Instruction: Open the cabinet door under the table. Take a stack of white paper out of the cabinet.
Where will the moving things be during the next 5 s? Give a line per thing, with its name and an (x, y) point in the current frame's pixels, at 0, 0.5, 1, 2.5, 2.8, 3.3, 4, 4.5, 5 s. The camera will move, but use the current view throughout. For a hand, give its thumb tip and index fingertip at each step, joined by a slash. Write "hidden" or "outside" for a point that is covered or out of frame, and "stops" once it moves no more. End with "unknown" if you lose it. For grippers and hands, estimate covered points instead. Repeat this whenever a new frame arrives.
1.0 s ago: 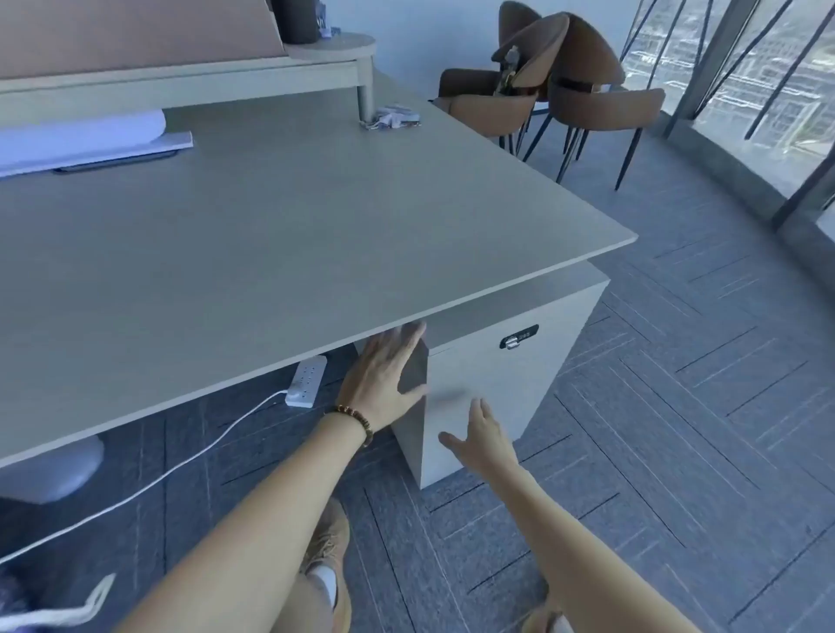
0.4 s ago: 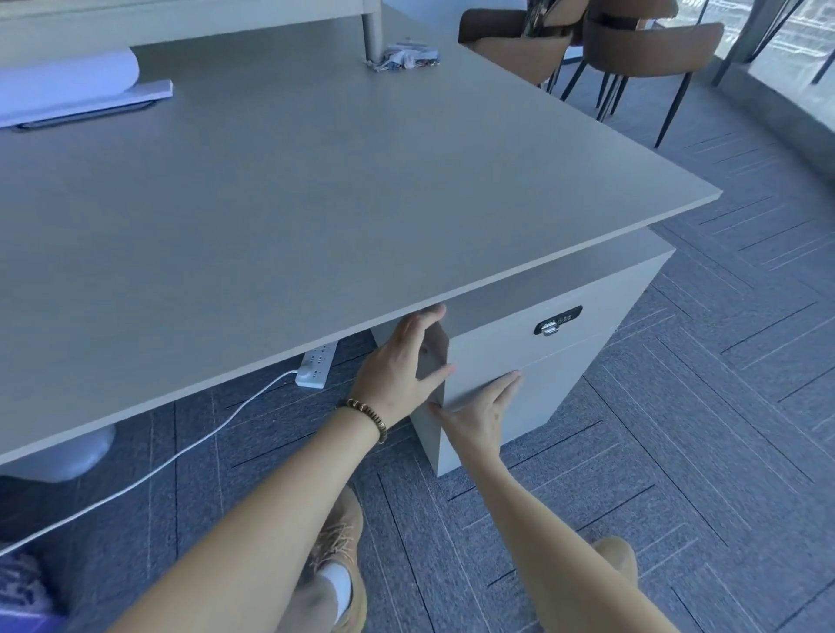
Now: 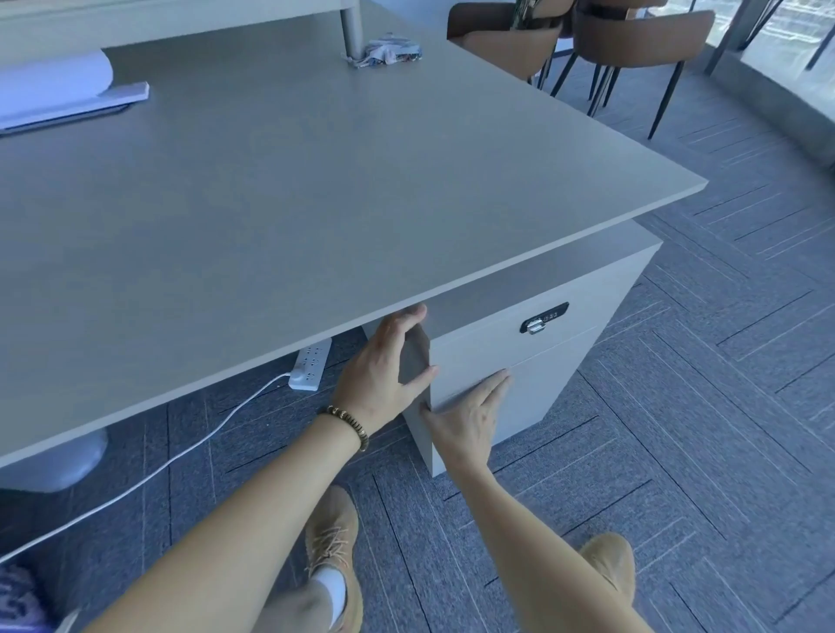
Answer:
grey cabinet door: (506, 398) (542, 428) (588, 451) (644, 404) stops
stack of white paper: hidden (464, 399) (464, 399) (464, 399) (464, 399) (464, 399) (465, 393) (465, 394) (511, 439)
left hand: (435, 370)/(419, 310) (433, 371)/(419, 324) (428, 365)/(420, 335) (490, 458)/(475, 444) (481, 438)/(467, 431) (459, 429)/(442, 426) (451, 428)/(443, 436) (454, 428)/(439, 432) (495, 471)/(490, 477)
right hand: (420, 402)/(506, 372) (500, 490)/(553, 422) (642, 561)/(638, 542) (594, 459)/(602, 434) (536, 426)/(540, 413) (500, 413)/(508, 397) (513, 421)/(510, 417) (505, 405)/(506, 406) (553, 443)/(546, 435)

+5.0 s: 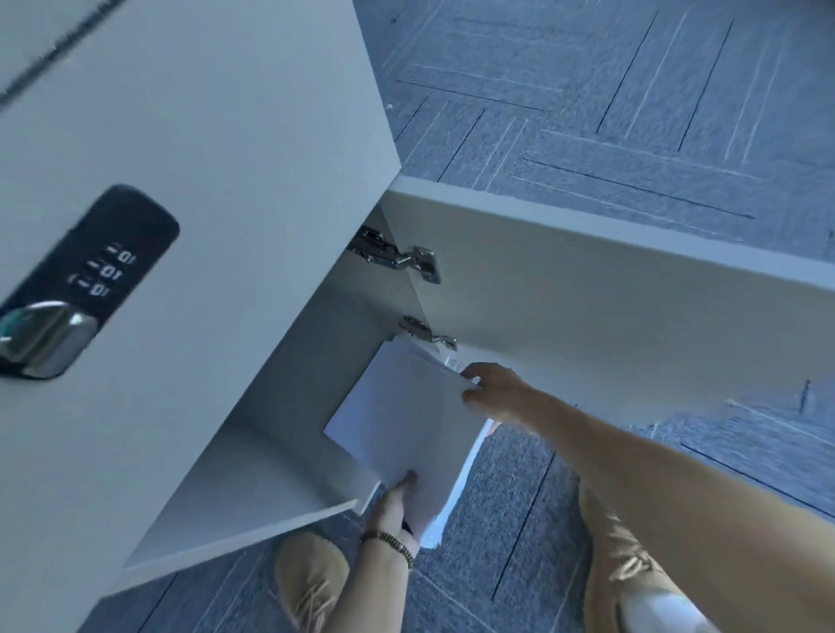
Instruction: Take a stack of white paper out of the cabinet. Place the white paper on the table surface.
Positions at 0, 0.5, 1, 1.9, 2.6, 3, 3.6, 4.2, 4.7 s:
stack of white paper: (411, 428) (493, 562) hidden hidden hidden hidden hidden hidden outside
left hand: (421, 474)/(423, 479) (446, 578)/(424, 511) unknown
right hand: (469, 394)/(458, 384) (608, 455)/(632, 428) unknown

